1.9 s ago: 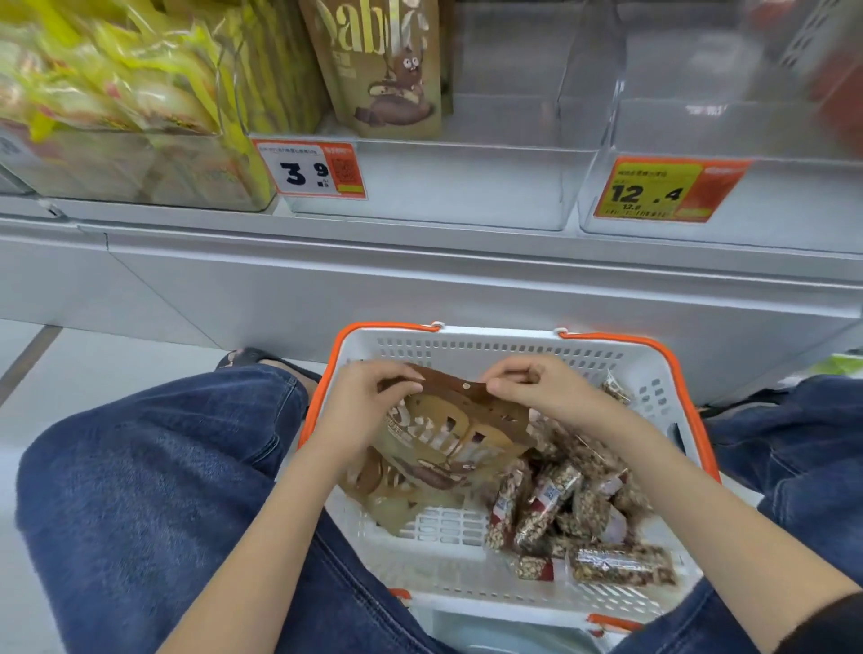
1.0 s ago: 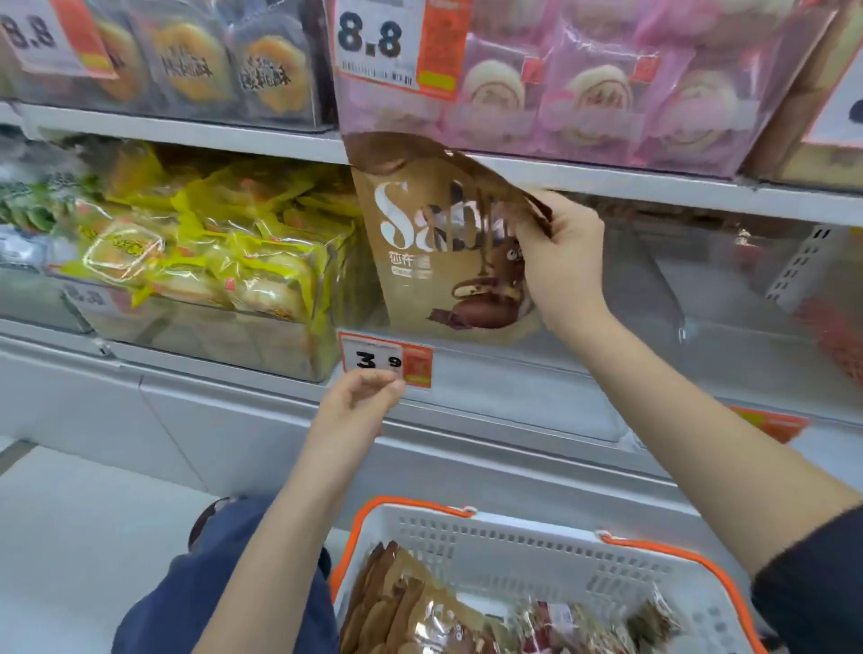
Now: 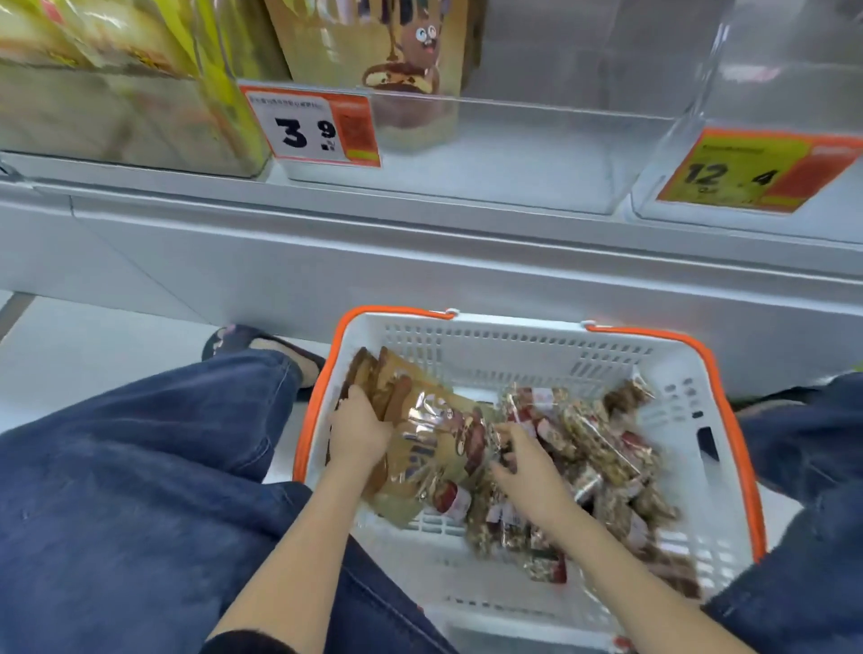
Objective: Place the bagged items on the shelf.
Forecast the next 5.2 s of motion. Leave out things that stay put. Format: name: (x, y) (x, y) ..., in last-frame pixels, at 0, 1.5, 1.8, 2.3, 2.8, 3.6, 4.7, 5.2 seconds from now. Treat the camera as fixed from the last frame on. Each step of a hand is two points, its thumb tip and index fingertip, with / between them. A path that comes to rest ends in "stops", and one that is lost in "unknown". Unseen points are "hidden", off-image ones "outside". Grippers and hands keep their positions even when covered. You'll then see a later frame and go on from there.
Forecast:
brown Sablé cookie pouches: (425, 438) outside outside outside outside stops
brown Sablé cookie pouches: hidden (387, 375) (387, 375) (387, 375) (387, 375) (404, 414) (519, 422) (606, 199)
left hand: (392, 417)/(368, 399) outside (390, 175)/(393, 149) (404, 185)/(406, 146) (391, 243)/(395, 207) (370, 384)/(367, 379) (463, 358)/(464, 383) (375, 148)/(417, 190)
right hand: (487, 459)/(488, 425) outside outside outside outside (526, 446)/(540, 423) (544, 350)/(544, 349) (726, 85)/(739, 93)

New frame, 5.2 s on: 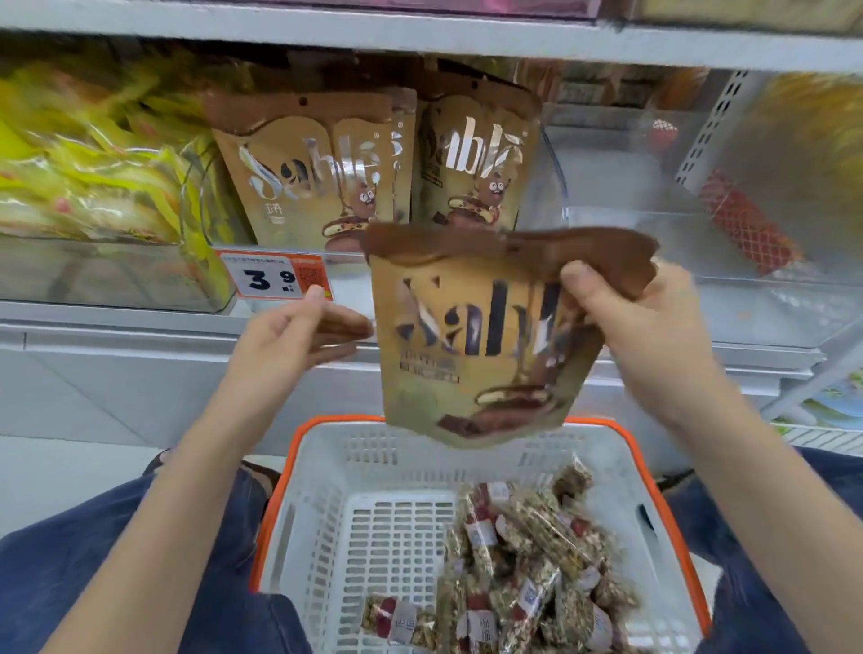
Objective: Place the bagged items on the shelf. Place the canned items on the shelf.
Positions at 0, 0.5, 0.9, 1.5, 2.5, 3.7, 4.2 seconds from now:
brown Sablé cookie pouches: (492, 334) (408, 105) (404, 132) (445, 193) (442, 210) stops
clear-wrapped nut bars: hidden hidden hidden hidden (453, 543) (490, 487) (673, 183)
clear-wrapped nut bars: hidden hidden hidden hidden (539, 529) (559, 486) outside
left hand: (327, 294)/(362, 322) (344, 275)/(340, 246) (391, 271)/(367, 243) (352, 228)/(343, 278) (476, 551)/(449, 511) (518, 509)/(490, 492) (678, 237)/(657, 190)
right hand: (555, 260)/(558, 270) (501, 14)/outside (484, 40)/(471, 2) (479, 156)/(483, 122) (521, 564)/(550, 495) (536, 520)/(548, 480) (795, 209)/(808, 166)

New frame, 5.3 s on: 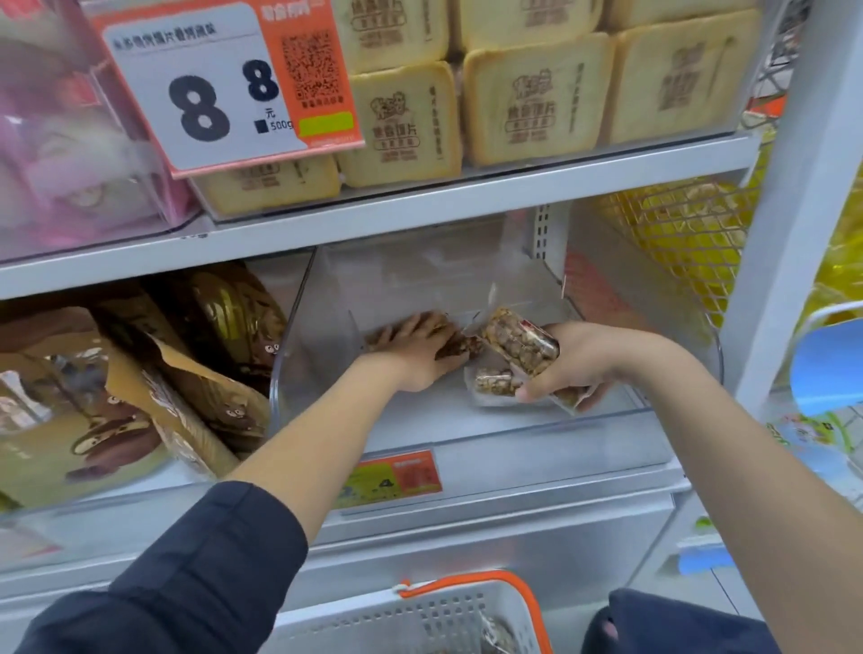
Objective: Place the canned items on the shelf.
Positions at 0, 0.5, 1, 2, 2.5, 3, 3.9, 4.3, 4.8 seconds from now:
clear-wrapped nut bars: (438, 337) (411, 338) (401, 335) stops
clear-wrapped nut bars: (519, 351) (487, 354) (495, 350) (511, 382) stops
clear-wrapped nut bars: hidden hidden hidden hidden hidden outside outside (397, 359) (413, 398)
clear-wrapped nut bars: hidden hidden hidden hidden hidden outside (416, 597) (585, 294) (561, 287)
left hand: (463, 354)/(453, 320) (379, 358)/(381, 318) (464, 411)/(451, 402) (383, 384)/(396, 339) outside outside outside (411, 408)/(373, 370) (399, 423)/(380, 403)
right hand: (516, 400)/(523, 372) (489, 361)/(485, 335) (500, 350)/(505, 323) (550, 365)/(508, 334) outside outside (435, 608)/(381, 556) (566, 312)/(614, 261) (539, 308)/(572, 259)

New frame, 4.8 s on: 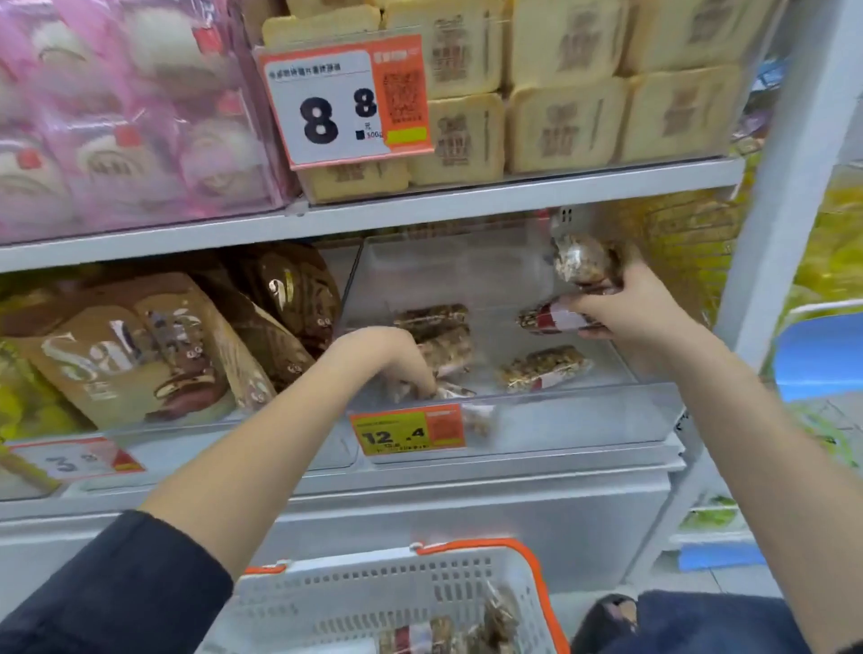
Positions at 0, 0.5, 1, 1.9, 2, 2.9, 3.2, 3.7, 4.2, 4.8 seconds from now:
clear-wrapped nut bars: (577, 283) (531, 323) (500, 331) hidden hidden hidden hidden hidden hidden hidden
clear-wrapped nut bars: hidden hidden hidden outside outside (350, 651) (381, 444) (509, 327) (511, 343) (511, 343)
clear-wrapped nut bars: hidden hidden hidden outside outside (462, 636) (542, 328) (562, 341) stops
left hand: (430, 389)/(412, 375) (446, 387)/(448, 362) (436, 394)/(452, 353) outside outside (387, 651)/(362, 607) (429, 418)/(399, 388) (514, 291)/(456, 305) (470, 390)/(484, 352) outside
right hand: (557, 299)/(588, 260) (535, 337)/(551, 293) (550, 353)/(512, 365) outside outside outside/(461, 628) (580, 353)/(606, 319) (575, 334)/(561, 324) (595, 358)/(569, 363) outside/(477, 650)

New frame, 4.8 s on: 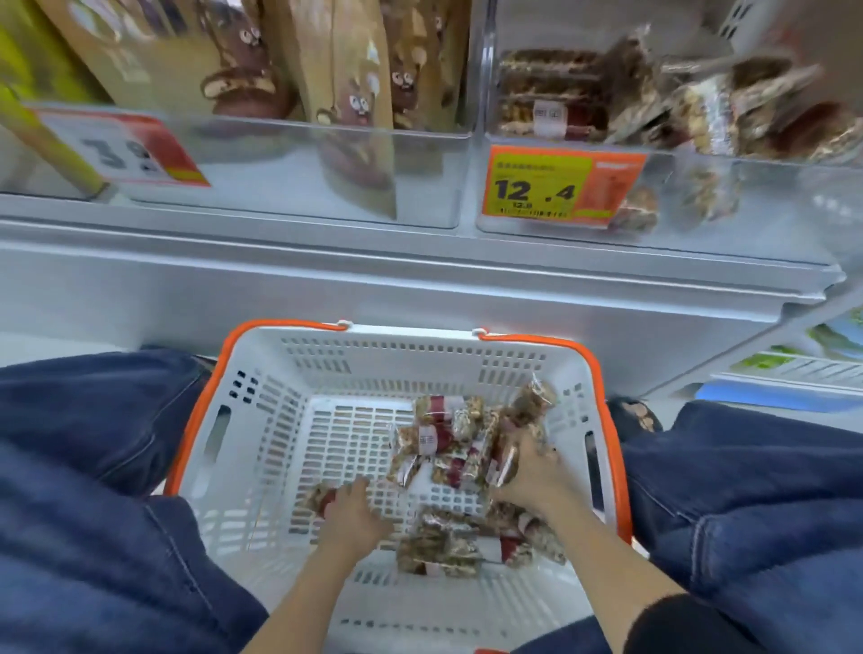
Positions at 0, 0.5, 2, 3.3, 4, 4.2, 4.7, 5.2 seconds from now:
clear-wrapped nut bars: (328, 502) (363, 485) (698, 122) (675, 82) stops
clear-wrapped nut bars: (510, 456) (496, 450) outside (781, 52) stops
clear-wrapped nut bars: hidden hidden hidden hidden (454, 440) (464, 437) (452, 440) (442, 453)
left hand: (391, 523)/(362, 481) (395, 494)/(349, 448) (773, 209)/(691, 185) (679, 209)/(693, 190) (465, 472)/(432, 426) (485, 470)/(455, 429) (452, 474)/(434, 417) (443, 493)/(408, 446)
right hand: (489, 491)/(512, 422) (464, 479)/(507, 414) outside (782, 187)/(843, 79) (493, 477)/(522, 414) (477, 468)/(519, 422) (447, 478)/(499, 424) (456, 478)/(499, 442)

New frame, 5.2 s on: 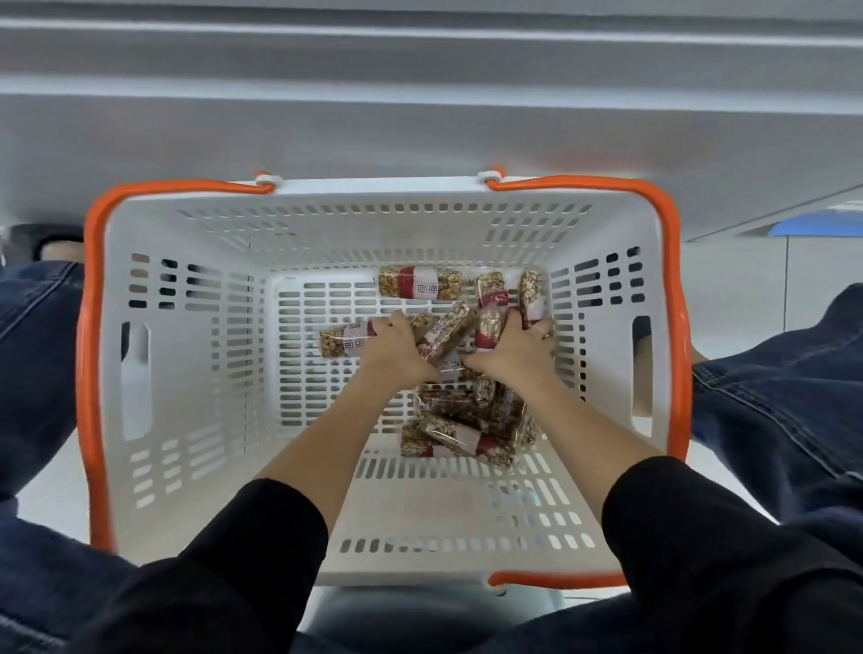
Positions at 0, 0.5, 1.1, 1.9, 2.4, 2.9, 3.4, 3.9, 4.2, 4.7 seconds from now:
clear-wrapped nut bars: (442, 334) (403, 343) outside hidden hidden hidden hidden hidden hidden hidden
clear-wrapped nut bars: (496, 324) (474, 323) hidden hidden hidden hidden hidden hidden hidden hidden
clear-wrapped nut bar: hidden hidden (418, 376) (418, 376) (418, 376) (418, 376) (408, 368) (413, 348) (432, 283) hidden
clear-wrapped nut bars: hidden hidden (460, 412) (460, 412) (460, 412) (460, 412) (447, 411) (477, 350) (542, 286) hidden
left hand: (446, 378)/(400, 325) (424, 379)/(372, 356) (785, 251)/(666, 116) unknown
right hand: (460, 358)/(511, 309) (462, 362)/(475, 334) unknown

